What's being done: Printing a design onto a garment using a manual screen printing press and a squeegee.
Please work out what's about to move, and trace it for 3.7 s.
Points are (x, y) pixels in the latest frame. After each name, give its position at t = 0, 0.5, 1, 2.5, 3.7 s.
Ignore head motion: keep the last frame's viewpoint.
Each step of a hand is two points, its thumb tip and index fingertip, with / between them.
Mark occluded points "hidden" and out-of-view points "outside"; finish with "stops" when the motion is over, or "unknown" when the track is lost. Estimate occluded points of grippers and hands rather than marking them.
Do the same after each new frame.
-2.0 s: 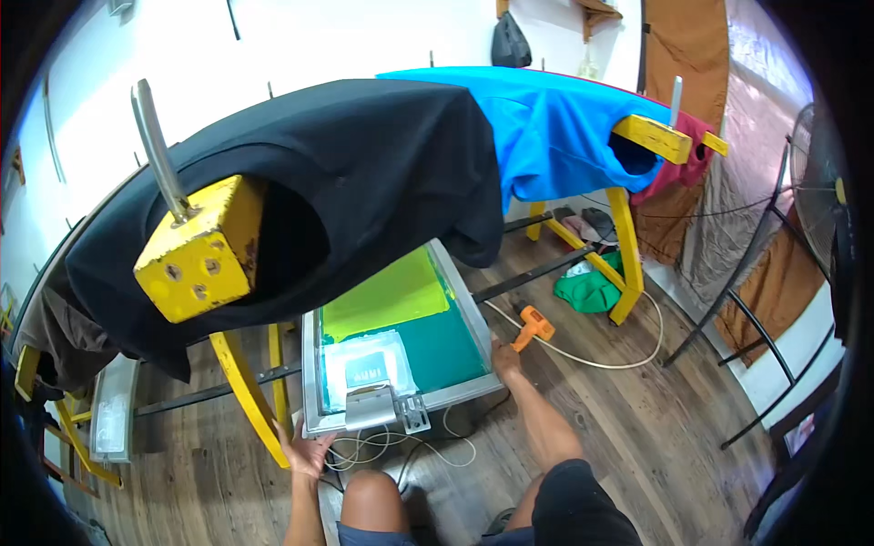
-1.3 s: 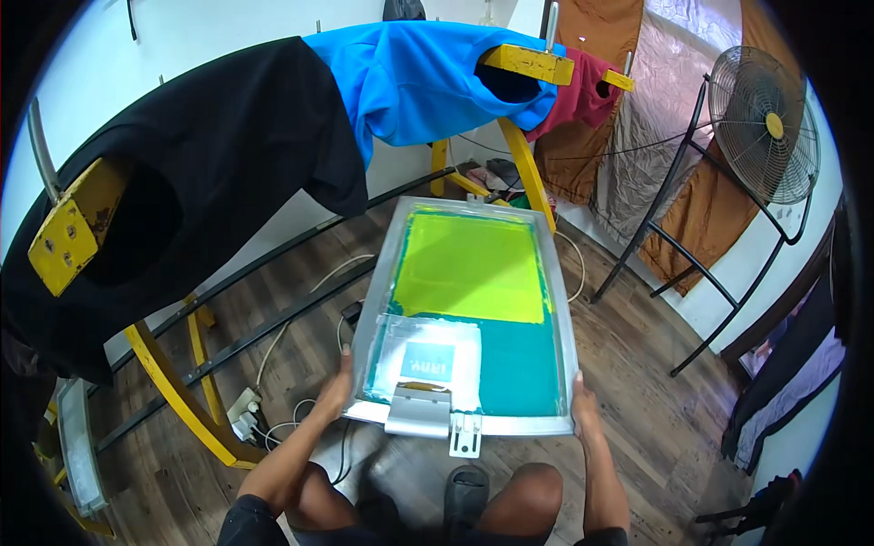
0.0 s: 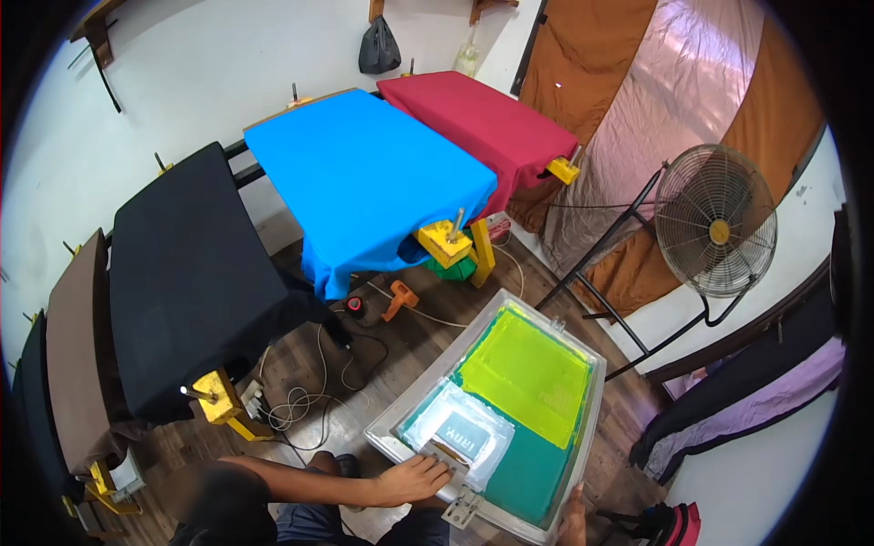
aluminium printing screen with green and yellow mesh: (500, 407) (603, 432) (831, 260) (476, 121) (466, 139)
metal-handled squeegee: (442, 465) (504, 518) outside (514, 181) (511, 194)
left hand: (430, 482)/(449, 468) (505, 545)/(506, 508) outside/(695, 535) (522, 209)/(524, 182) (518, 218)/(518, 192)
right hand: (582, 482)/(567, 488) (702, 407)/(685, 391) unknown

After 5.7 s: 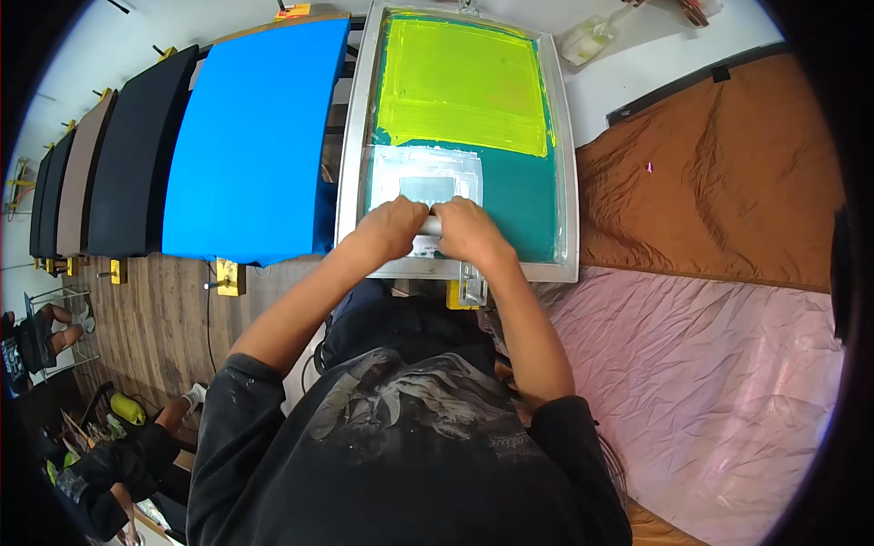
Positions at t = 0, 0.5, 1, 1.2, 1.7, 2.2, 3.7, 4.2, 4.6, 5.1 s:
metal-handled squeegee: (429, 227) (434, 188) (429, 202) (430, 190) (430, 199) (430, 252) (427, 214) (427, 255) (429, 242) (413, 238)
left hand: (397, 232)/(411, 224) (403, 194)/(412, 189) (404, 204)/(417, 194) (407, 195)/(416, 189) (402, 205)/(414, 198) (403, 257)/(418, 242) (401, 217)/(421, 196) (401, 267)/(420, 240) (405, 253)/(423, 224) (400, 256)/(404, 224)
right hand: (449, 234)/(441, 222) (453, 201)/(443, 188) (448, 206)/(437, 187) (449, 197)/(437, 186) (450, 204)/(439, 195) (454, 253)/(439, 242) (452, 221)/(438, 200) (448, 265)/(438, 245) (450, 251)/(440, 228) (440, 256)/(420, 228)

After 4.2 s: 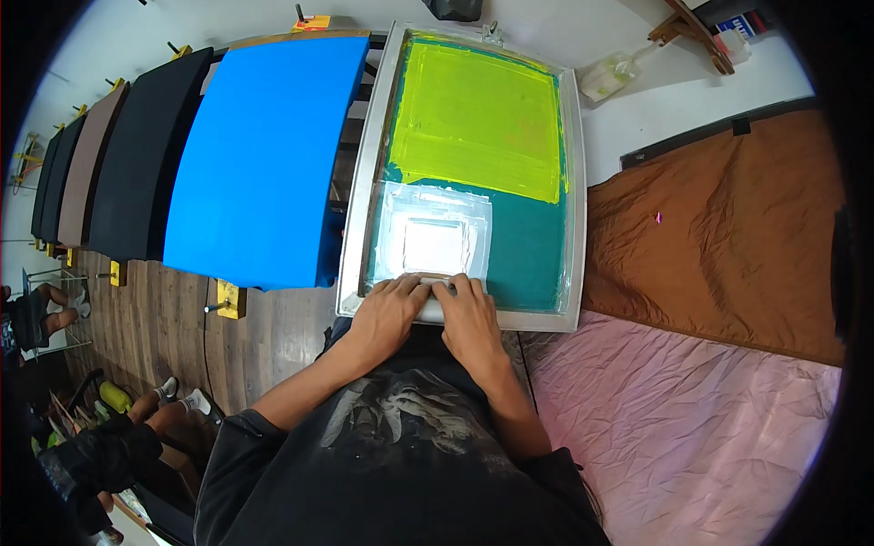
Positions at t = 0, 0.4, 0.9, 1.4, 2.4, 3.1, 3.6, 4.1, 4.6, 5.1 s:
metal-handled squeegee: (429, 299) (432, 287) (415, 282) (416, 281) (429, 269) (425, 306) (427, 253) (428, 269) (418, 294) (421, 266)
left hand: (402, 309)/(423, 284) (407, 296)/(427, 268) (401, 299)/(408, 267) (402, 298)/(409, 265) (401, 280)/(422, 252) (400, 318)/(415, 292) (400, 261)/(421, 235) (400, 275)/(419, 254) (389, 298)/(412, 274) (416, 287)/(428, 264)
right hand: (449, 310)/(440, 290) (452, 297)/(444, 273) (441, 300)/(424, 271) (444, 294)/(424, 270) (451, 280)/(437, 258) (451, 321)/(434, 294) (447, 259)/(436, 241) (452, 275)/(438, 257) (440, 311)/(427, 280) (438, 305)/(437, 264)

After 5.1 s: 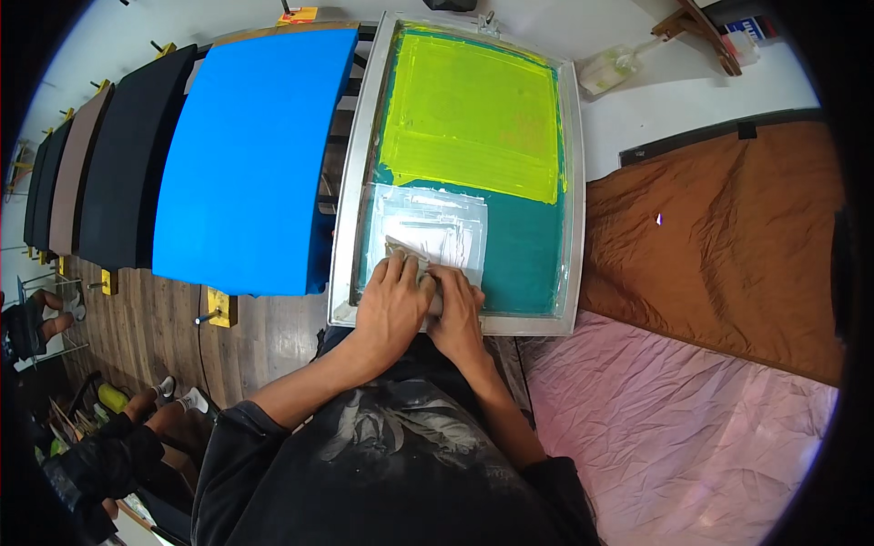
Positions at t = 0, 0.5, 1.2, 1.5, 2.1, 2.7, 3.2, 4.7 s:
metal-handled squeegee: (415, 273) (433, 228) (425, 308) (432, 240) (433, 239) (430, 257) (424, 297) (444, 285)
left hand: (411, 295)/(423, 271) (402, 232)/(420, 221) (395, 306)/(416, 288) (403, 248)/(415, 240) (402, 244)/(419, 233) (398, 267)/(414, 254) (394, 299)/(416, 282) (415, 286)/(426, 276)
right hand: (433, 311)/(432, 270) (461, 241)/(445, 219) (448, 306)/(435, 293) (458, 245)/(446, 233) (457, 244)/(444, 232) (454, 268)/(441, 251) (450, 298)/(434, 278) (466, 296)/(456, 282)

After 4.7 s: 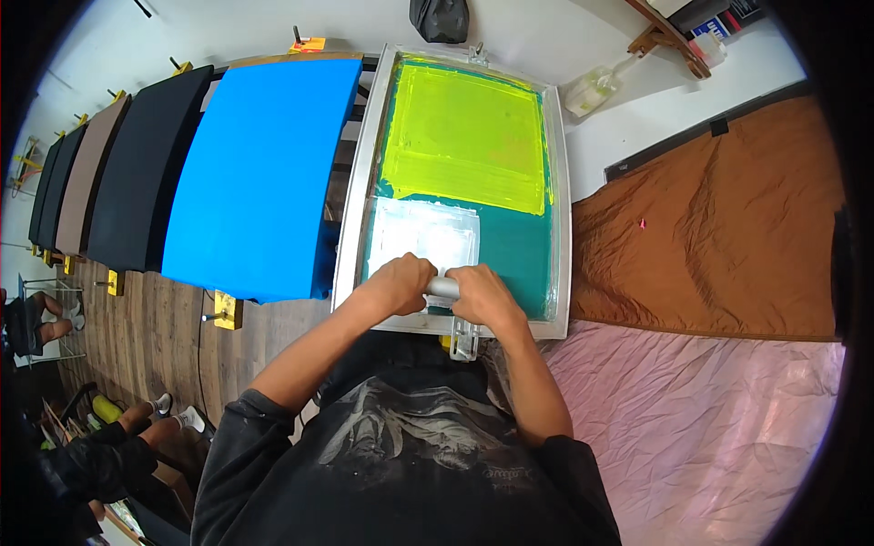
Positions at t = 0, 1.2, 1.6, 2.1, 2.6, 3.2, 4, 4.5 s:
metal-handled squeegee: (440, 288) (428, 252) (425, 269) (422, 293) (431, 237) (427, 241) (429, 263) (419, 307)
left hand: (412, 288)/(422, 280) (404, 255)/(415, 244) (397, 273)/(406, 267) (395, 303)/(417, 277) (400, 244)/(410, 236) (399, 247)/(409, 239) (397, 266)/(416, 252) (385, 319)/(406, 291)
right hand: (460, 298)/(450, 286) (449, 258)/(439, 243) (447, 281)/(435, 266) (447, 308)/(431, 281) (460, 249)/(446, 232) (452, 250)/(442, 237) (450, 278)/(441, 249) (440, 266)/(451, 246)

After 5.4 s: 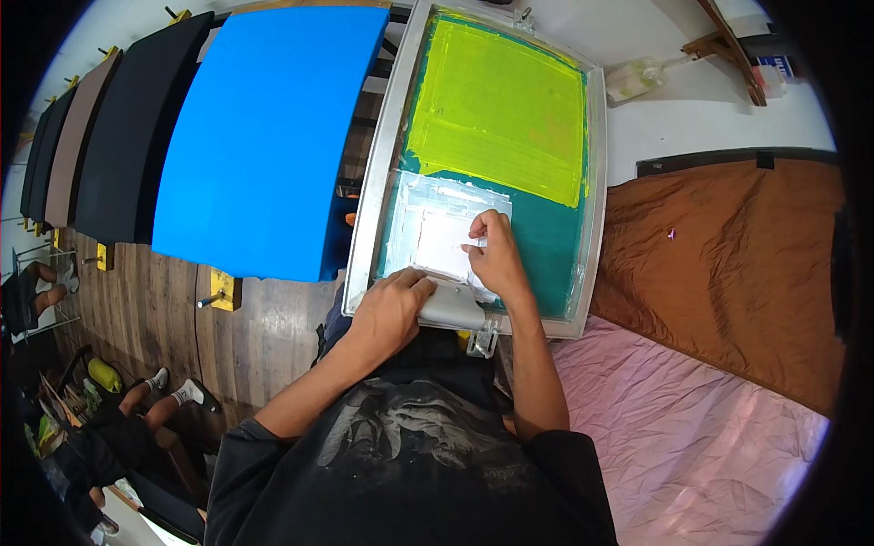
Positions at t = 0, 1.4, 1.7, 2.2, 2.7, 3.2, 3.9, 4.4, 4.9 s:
right hand: (467, 247)/(476, 230) (449, 179)/(457, 158) (422, 162)/(420, 141) (426, 163)/(425, 142) (426, 163)/(424, 139) (426, 161)/(422, 137) (503, 211)/(516, 153) (548, 234)/(573, 206) (523, 202)/(548, 187)

